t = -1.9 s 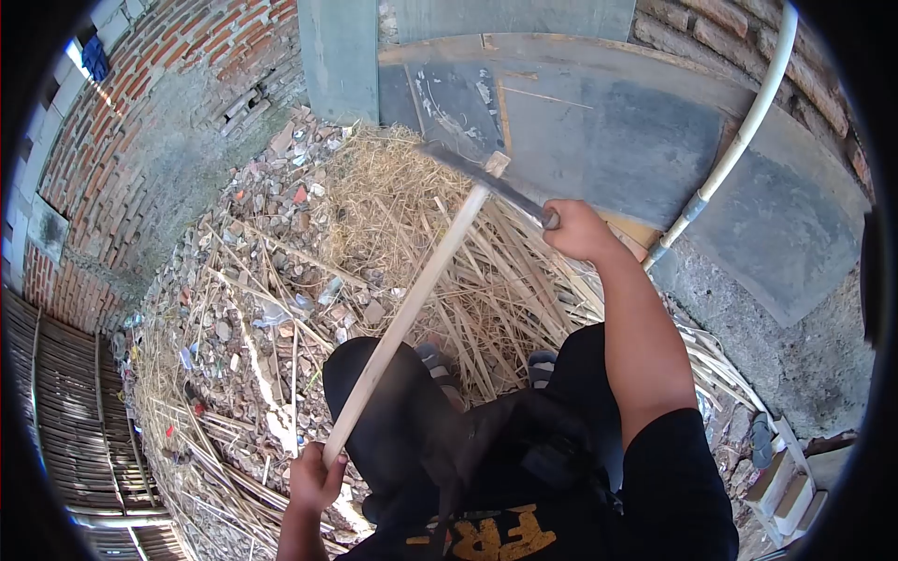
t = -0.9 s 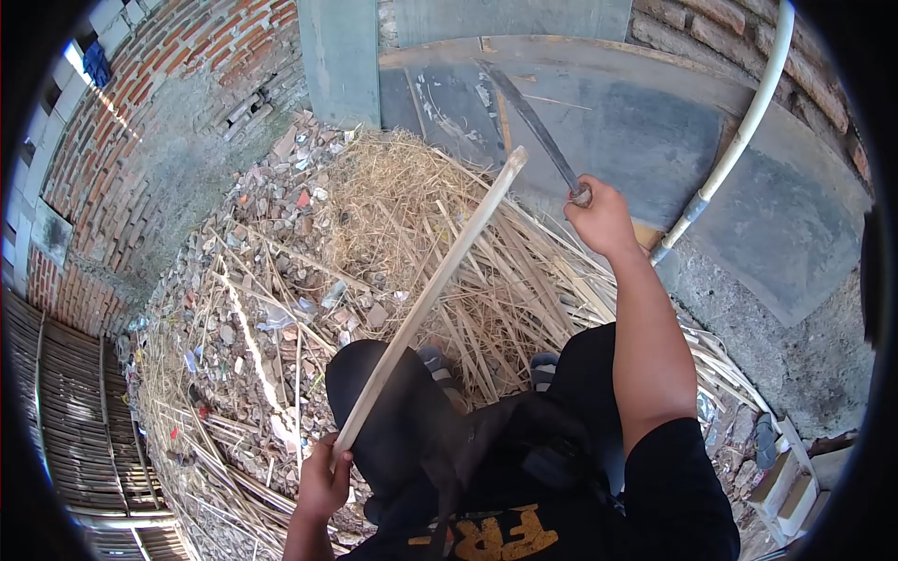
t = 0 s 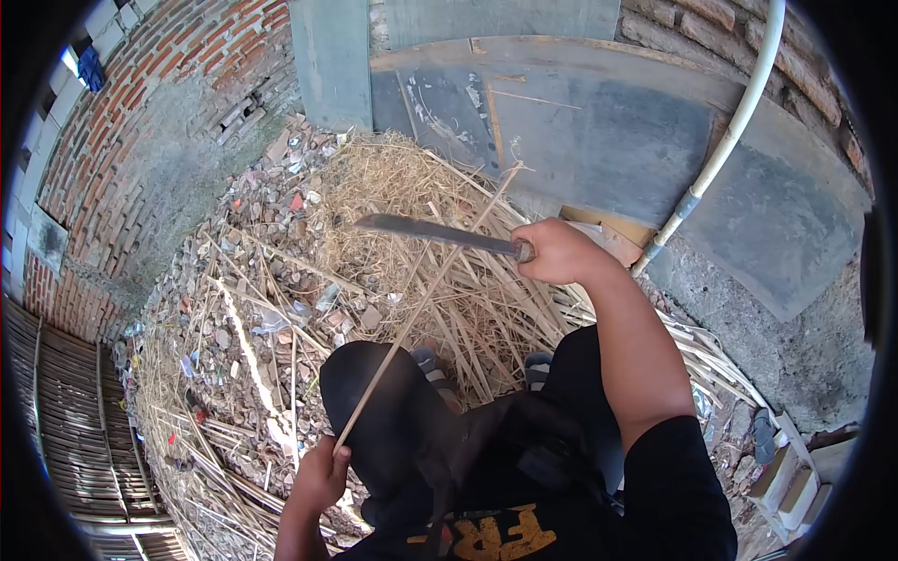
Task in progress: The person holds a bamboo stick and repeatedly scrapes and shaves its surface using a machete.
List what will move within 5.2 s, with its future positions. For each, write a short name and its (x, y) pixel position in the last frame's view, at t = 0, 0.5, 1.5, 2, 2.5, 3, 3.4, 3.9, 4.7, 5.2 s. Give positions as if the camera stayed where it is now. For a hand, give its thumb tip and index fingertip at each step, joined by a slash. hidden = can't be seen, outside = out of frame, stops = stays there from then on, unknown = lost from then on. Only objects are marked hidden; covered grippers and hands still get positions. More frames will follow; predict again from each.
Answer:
flat bamboo stick: (418, 309) (427, 312) (417, 309) (416, 309) (416, 310) (417, 310) (423, 329) (418, 322) stops
machete: (449, 234) (458, 227) (417, 288) (416, 273) (424, 266) (421, 271) (404, 291) (428, 238) (462, 205) (476, 194)
right hand: (525, 270)/(517, 252) (534, 260)/(527, 242) (499, 300)/(490, 281) (495, 301)/(486, 282) (501, 298)/(495, 285) (500, 306)/(491, 291) (486, 316)/(479, 303) (498, 288)/(488, 269) (514, 272)/(509, 262) (525, 261)/(517, 244)

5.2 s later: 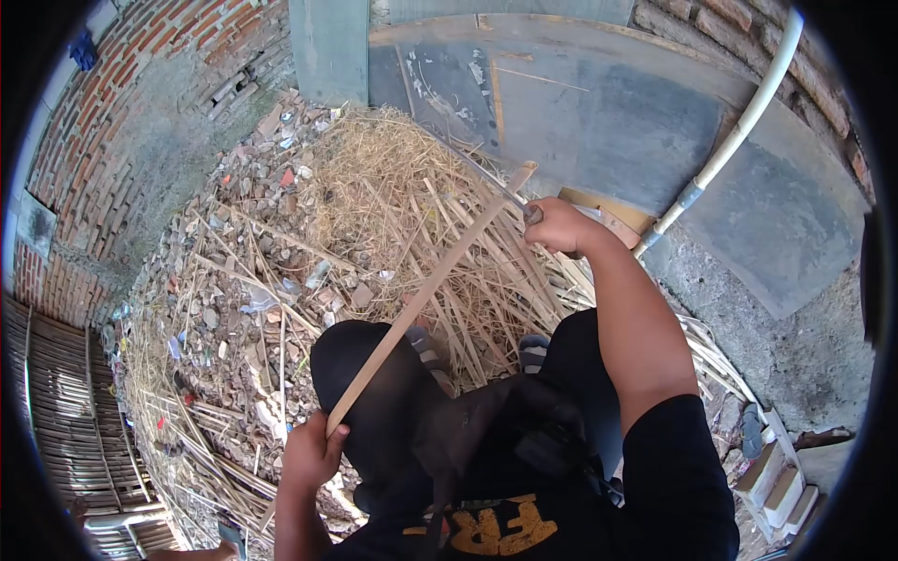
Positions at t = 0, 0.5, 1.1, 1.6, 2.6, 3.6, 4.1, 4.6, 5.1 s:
flat bamboo stick: (420, 299) (414, 292) (421, 286) (417, 302) (413, 308) (424, 292) (426, 283) (408, 269) (405, 282)
machete: (480, 170) (454, 197) (431, 242) (433, 241) (485, 173) (525, 145) (553, 133) (442, 226) (453, 192)
right hand: (528, 240)/(520, 223) (519, 252)/(511, 240) (521, 266)/(513, 251) (518, 265)/(516, 251) (534, 241)/(529, 225) (562, 219)/(561, 211) (580, 205)/(583, 189) (514, 272)/(510, 246) (504, 259)/(502, 243)

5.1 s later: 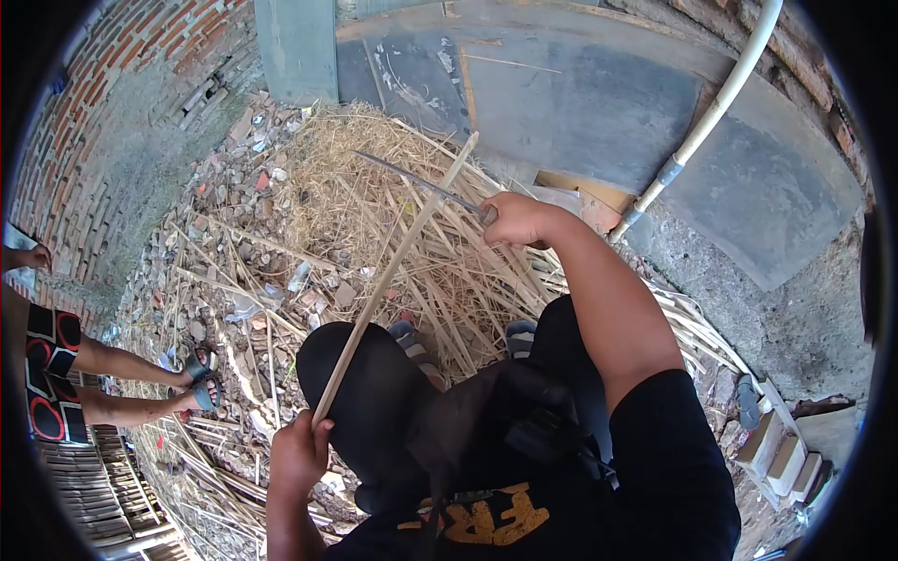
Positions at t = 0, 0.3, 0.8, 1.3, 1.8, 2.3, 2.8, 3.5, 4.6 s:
flat bamboo stick: (384, 279) (389, 283) (390, 287) (398, 284) (396, 271) (396, 256) (394, 273) (394, 266) (398, 278)
machete: (427, 184) (429, 183) (436, 192) (409, 230) (432, 182) (383, 255) (390, 237) (368, 271) (390, 219)
left hand: (329, 420)/(316, 425) (330, 420)/(316, 425) (326, 417)/(310, 425) (331, 416)/(315, 427) (335, 411)/(314, 428) (355, 409)/(330, 406) (346, 408)/(328, 404) (344, 411)/(329, 406) (334, 431)/(334, 415)
right hand: (483, 248)/(481, 231) (487, 253)/(482, 235) (487, 251)/(479, 234) (488, 267)/(479, 248) (497, 237)/(494, 214) (467, 270)/(474, 251) (466, 262)/(465, 250) (463, 264)/(460, 251) (471, 256)/(470, 243)

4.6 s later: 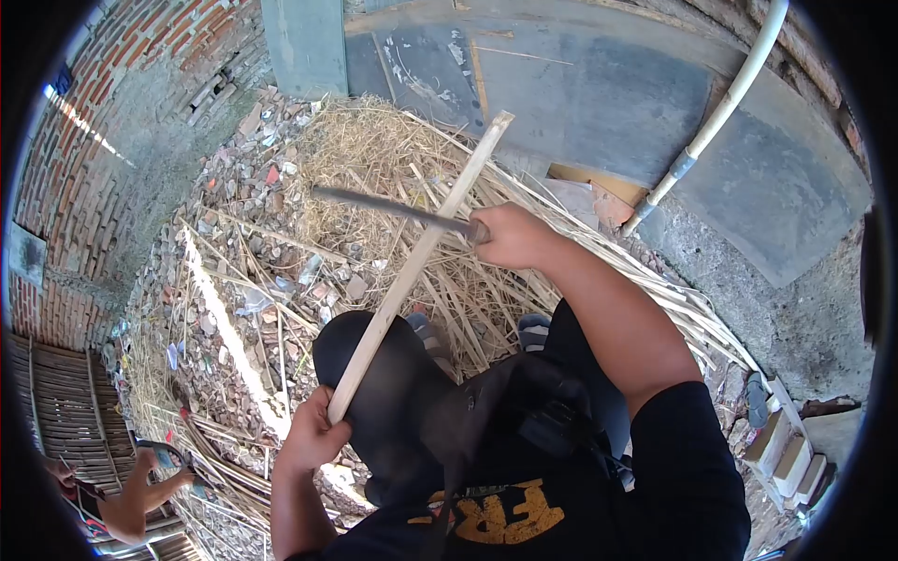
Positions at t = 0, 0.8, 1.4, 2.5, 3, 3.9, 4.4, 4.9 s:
machete: (403, 210) (468, 150) (421, 217) (499, 115) (489, 122) (419, 219) (425, 186) (430, 185)
left hand: (345, 424)/(345, 408) (343, 424)/(339, 413) (357, 419)/(337, 418) (343, 427)/(327, 429) (344, 425)/(328, 430) (346, 419)/(335, 419) stops
right hand: (485, 248)/(484, 234) (507, 208)/(507, 197) (510, 234)/(502, 221) (534, 190)/(528, 175) (518, 203)/(516, 185) (495, 244)/(497, 227) (486, 245)/(485, 234) (488, 243)/(487, 235)

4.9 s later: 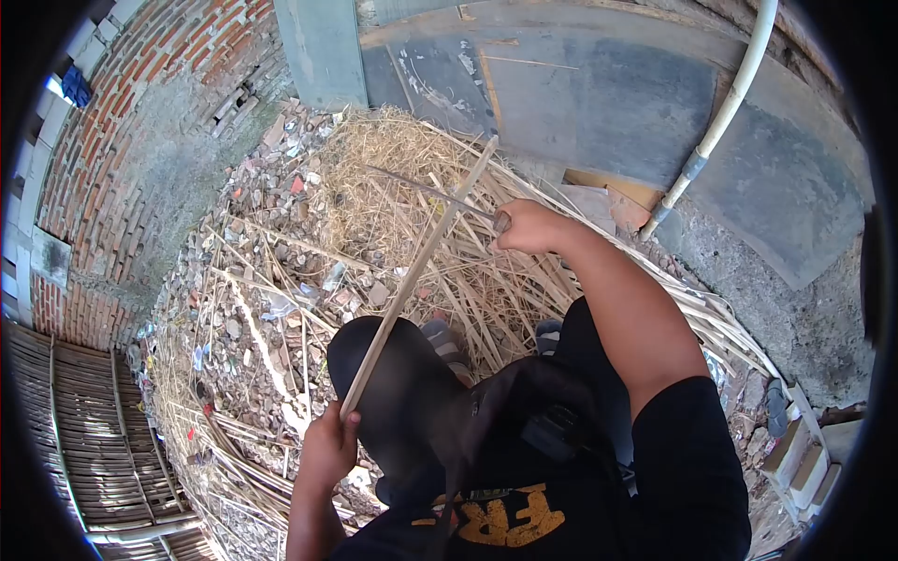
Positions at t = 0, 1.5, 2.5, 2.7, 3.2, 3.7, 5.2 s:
flat bamboo stick: (410, 279) (419, 276) (417, 272) (420, 275) (415, 279) (417, 285) (377, 251)
machete: (441, 195) (387, 281) (431, 206) (425, 224) (467, 166) (483, 158) (487, 129)
left hand: (356, 414)/(348, 415) (359, 412)/(350, 407) (356, 413)/(346, 407) (354, 415)/(345, 410) (351, 417)/(342, 411) (349, 421)/(340, 414) (332, 429)/(333, 438)
right hand: (497, 250)/(497, 241) (482, 286)/(479, 276) (513, 243)/(505, 239) (511, 250)/(501, 248) (520, 224)/(512, 219) (531, 214)/(527, 207) (540, 188)/(544, 169)

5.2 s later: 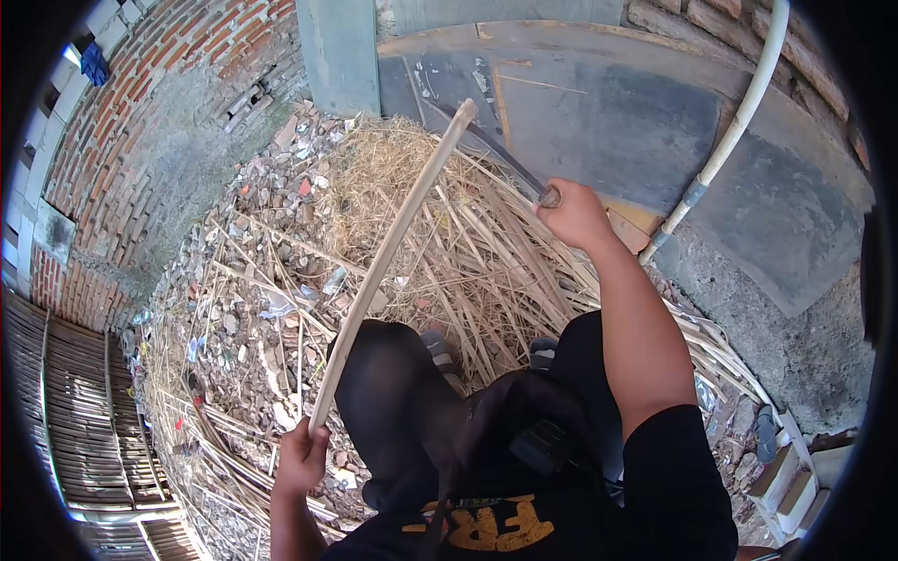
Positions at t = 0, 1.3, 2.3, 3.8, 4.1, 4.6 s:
flat bamboo stick: (382, 258) (410, 260) (411, 269) (409, 300) (414, 290) (417, 299)
machete: (495, 147) (424, 197) (397, 249) (434, 211) (395, 305) (400, 267)
left hand: (324, 427)/(324, 437) (365, 389)/(351, 388) (361, 396)/(351, 393) (361, 439)/(354, 435) (362, 430)/(351, 431) (364, 431)/(351, 433)
right hand: (543, 208)/(548, 189) (479, 256)/(479, 250) (468, 274)/(468, 270) (498, 257)/(496, 248) (484, 286)/(477, 278) (484, 289)/(480, 283)

